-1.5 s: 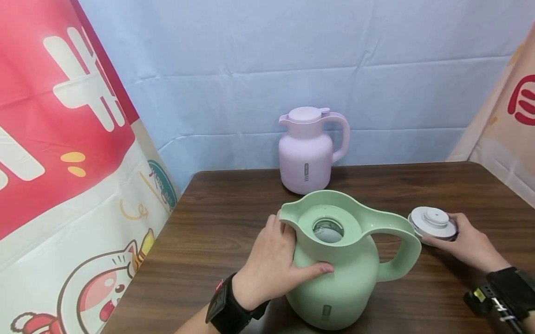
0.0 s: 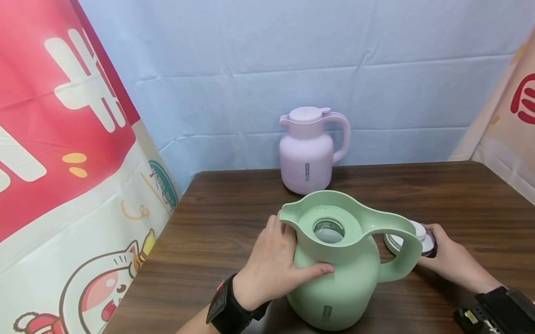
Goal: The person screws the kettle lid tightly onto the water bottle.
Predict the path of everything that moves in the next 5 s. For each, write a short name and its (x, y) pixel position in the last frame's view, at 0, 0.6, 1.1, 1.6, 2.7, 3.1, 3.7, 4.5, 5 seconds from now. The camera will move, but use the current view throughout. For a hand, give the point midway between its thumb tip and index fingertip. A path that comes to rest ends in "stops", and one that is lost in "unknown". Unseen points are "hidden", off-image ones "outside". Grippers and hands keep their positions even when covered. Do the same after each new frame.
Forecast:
green and white kettle lid: (411, 239) (398, 246) (391, 248) (391, 247) (413, 228) (427, 213) (441, 191) (434, 180) (412, 181)
right hand: (420, 242) (411, 250) (398, 254) (400, 255) (422, 227) (439, 209) (455, 190) (447, 177) (424, 185)

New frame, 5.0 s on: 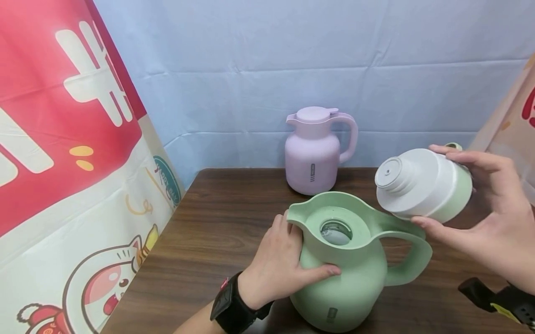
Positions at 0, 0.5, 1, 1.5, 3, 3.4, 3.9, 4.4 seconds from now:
green and white kettle lid: (425, 185) (406, 190) (388, 192) (368, 202) (343, 215) stops
right hand: (437, 189) (414, 196) (398, 197) (374, 205) (335, 222) (338, 221) (347, 216) (340, 216)

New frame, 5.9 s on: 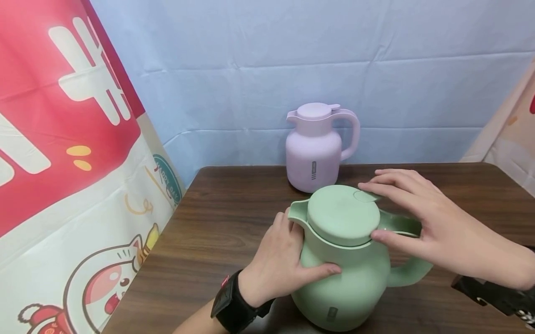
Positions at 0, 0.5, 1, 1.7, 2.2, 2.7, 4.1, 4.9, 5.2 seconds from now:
right hand: (370, 213) (375, 217) (389, 218) (390, 229) (390, 244) (379, 261) (339, 262) (329, 243) (331, 238)

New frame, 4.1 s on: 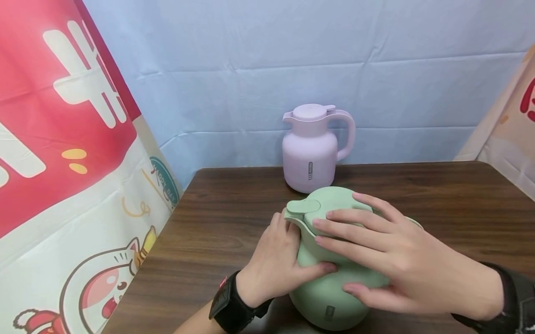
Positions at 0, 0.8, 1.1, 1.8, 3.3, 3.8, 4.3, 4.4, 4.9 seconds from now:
right hand: (335, 261) (324, 242) (327, 237) (327, 211) (355, 219) (362, 220) (369, 226) (371, 227) (381, 231)

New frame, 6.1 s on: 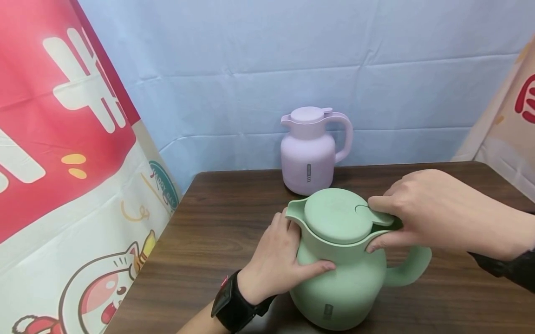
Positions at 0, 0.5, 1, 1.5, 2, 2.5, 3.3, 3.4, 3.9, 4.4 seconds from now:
green and white kettle lid: (339, 215) (339, 215) (338, 215) (338, 215) (338, 215) (337, 217) (354, 199) (356, 194) (365, 180) (370, 170)
green kettle: (339, 269) (338, 269) (339, 268) (339, 267) (340, 268) (341, 269) (354, 249) (356, 246) (362, 230) (366, 218)
left hand: (328, 236) (329, 236) (329, 236) (329, 235) (327, 244) (317, 266) (335, 255) (338, 252) (350, 242) (351, 225)
right hand: (392, 239) (390, 237) (392, 239) (401, 225) (410, 252) unknown

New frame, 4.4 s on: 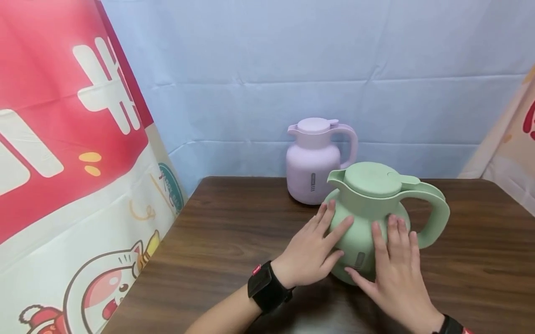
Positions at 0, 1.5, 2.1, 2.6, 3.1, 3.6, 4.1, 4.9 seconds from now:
green and white kettle lid: (373, 179) (393, 136) (396, 130) (398, 126) (400, 123) stops
green kettle: (367, 226) (386, 177) (388, 172) (390, 168) (392, 165) stops
left hand: (352, 233) (384, 197) (383, 202) (375, 204) (359, 200) (345, 201) unknown
right hand: (370, 249) (383, 187) (385, 180) (389, 177) (392, 173) stops

